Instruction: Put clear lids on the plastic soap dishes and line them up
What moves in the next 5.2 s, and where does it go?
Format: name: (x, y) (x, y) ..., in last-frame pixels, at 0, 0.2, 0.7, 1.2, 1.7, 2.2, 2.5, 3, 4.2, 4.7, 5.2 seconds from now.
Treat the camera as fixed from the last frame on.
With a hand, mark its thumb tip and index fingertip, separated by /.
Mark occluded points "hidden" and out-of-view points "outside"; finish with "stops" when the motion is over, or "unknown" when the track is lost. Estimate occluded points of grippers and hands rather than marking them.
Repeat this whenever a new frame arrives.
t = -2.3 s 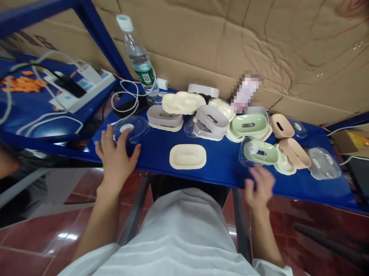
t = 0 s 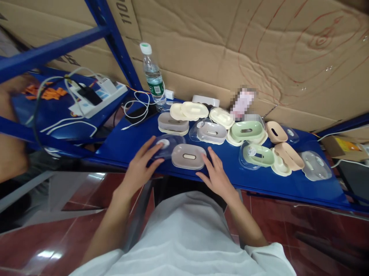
clear oval lid: (164, 146) (190, 155) (191, 154) (190, 156) (192, 155) (179, 155) (146, 140) stops
gray slotted soap tray: (189, 156) (190, 158) (191, 156) (190, 158) (192, 157) (179, 157) (147, 142) stops
gray soap dish on cream base: (212, 133) (212, 133) (212, 133) (212, 133) (212, 133) (212, 133) (209, 130) (220, 152) (191, 158) (184, 157) (196, 159)
clear oval lid: (197, 131) (197, 131) (197, 131) (197, 131) (197, 131) (197, 131) (197, 131) (197, 131) (197, 131) (202, 134) (196, 157)
left hand: (162, 158)/(164, 143) (182, 166)/(190, 152) (183, 167)/(190, 153) (185, 169)/(191, 155) (188, 169)/(192, 154) (174, 166)/(178, 153) (151, 153)/(145, 138) (204, 155)/(211, 145) (182, 172)/(187, 166) (178, 171)/(181, 166) (187, 172)/(187, 154)
right hand: (199, 173)/(200, 153) (199, 172)/(199, 154) (201, 171)/(196, 156) (201, 171)/(199, 157) (205, 170)/(201, 155) (209, 168)/(206, 150) (210, 148)/(208, 131) (226, 167)/(220, 160) (200, 174)/(191, 169) (201, 153)/(202, 143) (206, 170)/(205, 155)

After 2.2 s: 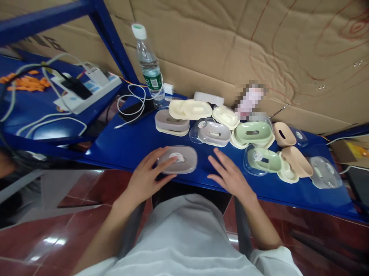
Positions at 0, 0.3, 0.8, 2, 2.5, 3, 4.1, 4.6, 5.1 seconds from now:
clear oval lid: (178, 158) (141, 141) stops
gray slotted soap tray: (178, 160) (142, 143) stops
gray soap dish on cream base: (214, 133) (212, 133) (224, 158) (191, 164) (184, 163) (197, 166) (202, 167) (350, 157) (340, 152)
clear oval lid: (198, 132) (198, 132) (198, 132) (198, 132) (204, 136) (198, 163) (202, 164) (350, 154) (340, 150)
left hand: (172, 171)/(176, 157) (146, 156)/(140, 140) (206, 160)/(214, 149) (181, 177)/(186, 171) (176, 176)/(180, 171) (187, 177)/(187, 159) (187, 176)/(186, 156) (188, 171)/(192, 159) (188, 171)/(191, 165)
right hand: (210, 174)/(209, 156) (213, 151)/(211, 132) (229, 173)/(224, 166) (201, 180)/(191, 175) (203, 157)/(204, 145) (208, 177)/(207, 161) (205, 182)/(204, 164) (335, 160)/(364, 159) unknown

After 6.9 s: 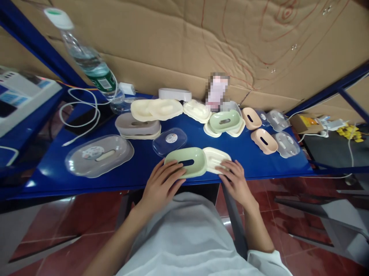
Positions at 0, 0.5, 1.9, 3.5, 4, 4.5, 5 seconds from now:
clear oval lid: (170, 142) (170, 142) (206, 150) hidden (302, 150) stops
green slotted soap tray: (186, 163) (195, 166) (174, 166) hidden (301, 151) stops
cream soap dish base: (217, 160) (198, 177) hidden hidden hidden hidden hidden
green slotted soap tray: (225, 120) (225, 120) (225, 120) (225, 120) (225, 120) (224, 121) (221, 146)
left hand: (181, 179)/(186, 172) (192, 183)/(197, 172) (165, 181)/(157, 158) (168, 173)/(170, 164) (169, 171)/(171, 164) (169, 171)/(172, 166) (161, 175)/(165, 161)
right hand: (223, 175)/(218, 166) (210, 177)/(204, 163) (209, 159)/(210, 146) unknown

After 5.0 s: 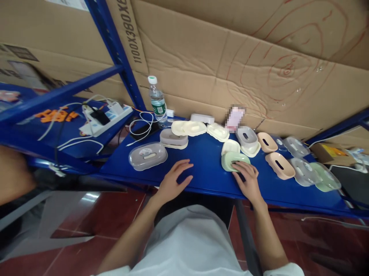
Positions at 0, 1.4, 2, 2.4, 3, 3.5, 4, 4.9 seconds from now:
clear oval lid: (148, 155) (148, 155) (139, 153) stops
gray slotted soap tray: (149, 156) (149, 156) (140, 155) stops
gray soap dish on cream base: (174, 139) (174, 139) (174, 139) (174, 139) (182, 150) (182, 150) (190, 165) (191, 167)
left hand: (187, 176)/(190, 166) (110, 175)/(123, 165) (140, 165)/(132, 154) (165, 157)/(164, 146) (180, 156)/(183, 151) (181, 156)/(184, 151) (189, 178)/(195, 170) (180, 179)/(184, 169)
right hand: (233, 173)/(233, 166) (267, 173)/(261, 168) (275, 173)/(265, 167) (281, 176)/(274, 169) (237, 178)/(229, 179) (190, 175)/(183, 163) (206, 179)/(197, 169) (232, 169)/(230, 162)

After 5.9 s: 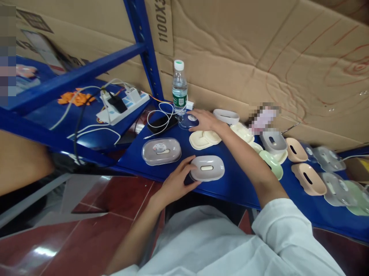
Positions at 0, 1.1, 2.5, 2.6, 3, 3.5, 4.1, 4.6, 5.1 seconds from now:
gray soap dish on cream base: (207, 168) (205, 167) (192, 119) stops
clear oval lid: (189, 120) (205, 165) (192, 117) stops
cream soap dish base: (211, 137) (211, 137) (221, 137) (220, 140) (223, 149) (224, 161) (221, 167) hidden hidden
gray slotted soap tray: (226, 117) (226, 117) (226, 117) (226, 117) (226, 117) (226, 117) (227, 122) (220, 165) (220, 166)
left hand: (198, 181)/(198, 169) (201, 181)/(196, 154) (209, 157)/(208, 145) (209, 163)/(209, 154) (207, 164)/(211, 153) (214, 176)/(217, 170) (212, 175)/(213, 166) (214, 177)/(219, 164) (215, 177)/(216, 157)
right hand: (191, 130)/(186, 112) (205, 181)/(200, 159) (223, 159)/(218, 146) (224, 158)/(218, 147) (223, 156)/(220, 148) (239, 142)/(237, 134) (229, 135)/(228, 128) (224, 179)/(219, 171) (239, 138)/(244, 126)

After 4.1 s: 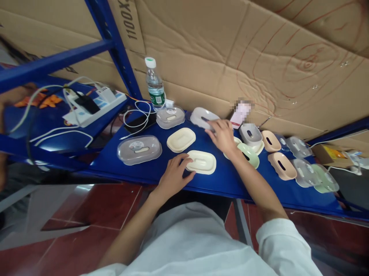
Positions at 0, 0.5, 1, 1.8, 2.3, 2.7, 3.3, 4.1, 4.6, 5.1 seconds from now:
green slotted soap tray: (250, 156) (250, 156) (250, 156) (250, 156) (250, 156) (250, 156) (250, 156) (202, 170) stops
cream soap dish base: (181, 140) (181, 140) (181, 140) (181, 140) (181, 140) (183, 141) (206, 167) hidden hidden hidden
gray slotted soap tray: (205, 118) (201, 160) (201, 161) (200, 163) (190, 172) (165, 172) (187, 137) (189, 132) stops
clear oval lid: hidden hidden hidden (200, 161) (190, 170) (165, 170) (187, 135) (189, 130) stops
cream soap dish base: (221, 129) (221, 129) (218, 129) (220, 145) stops
clear oval lid: hidden (218, 124) (218, 124) (218, 124) (218, 124) (218, 124) (218, 124) (218, 124) (218, 124) (214, 153)
left hand: (192, 170)/(193, 161) (195, 172)/(198, 159) (195, 172)/(195, 153) (195, 173)/(194, 153) (185, 185)/(183, 170) (163, 187)/(159, 177) (188, 162)/(187, 148) (192, 182)/(196, 170) (193, 179)/(194, 171) (193, 180)/(191, 155)
right hand: (207, 131)/(206, 124) (205, 173)/(199, 166) (218, 133)/(222, 122) (206, 174)/(197, 166) (201, 183)/(196, 165) (190, 164)/(186, 150) (228, 181)/(227, 168) (203, 184)/(195, 174) (215, 132)/(216, 128) (231, 145)/(224, 147)

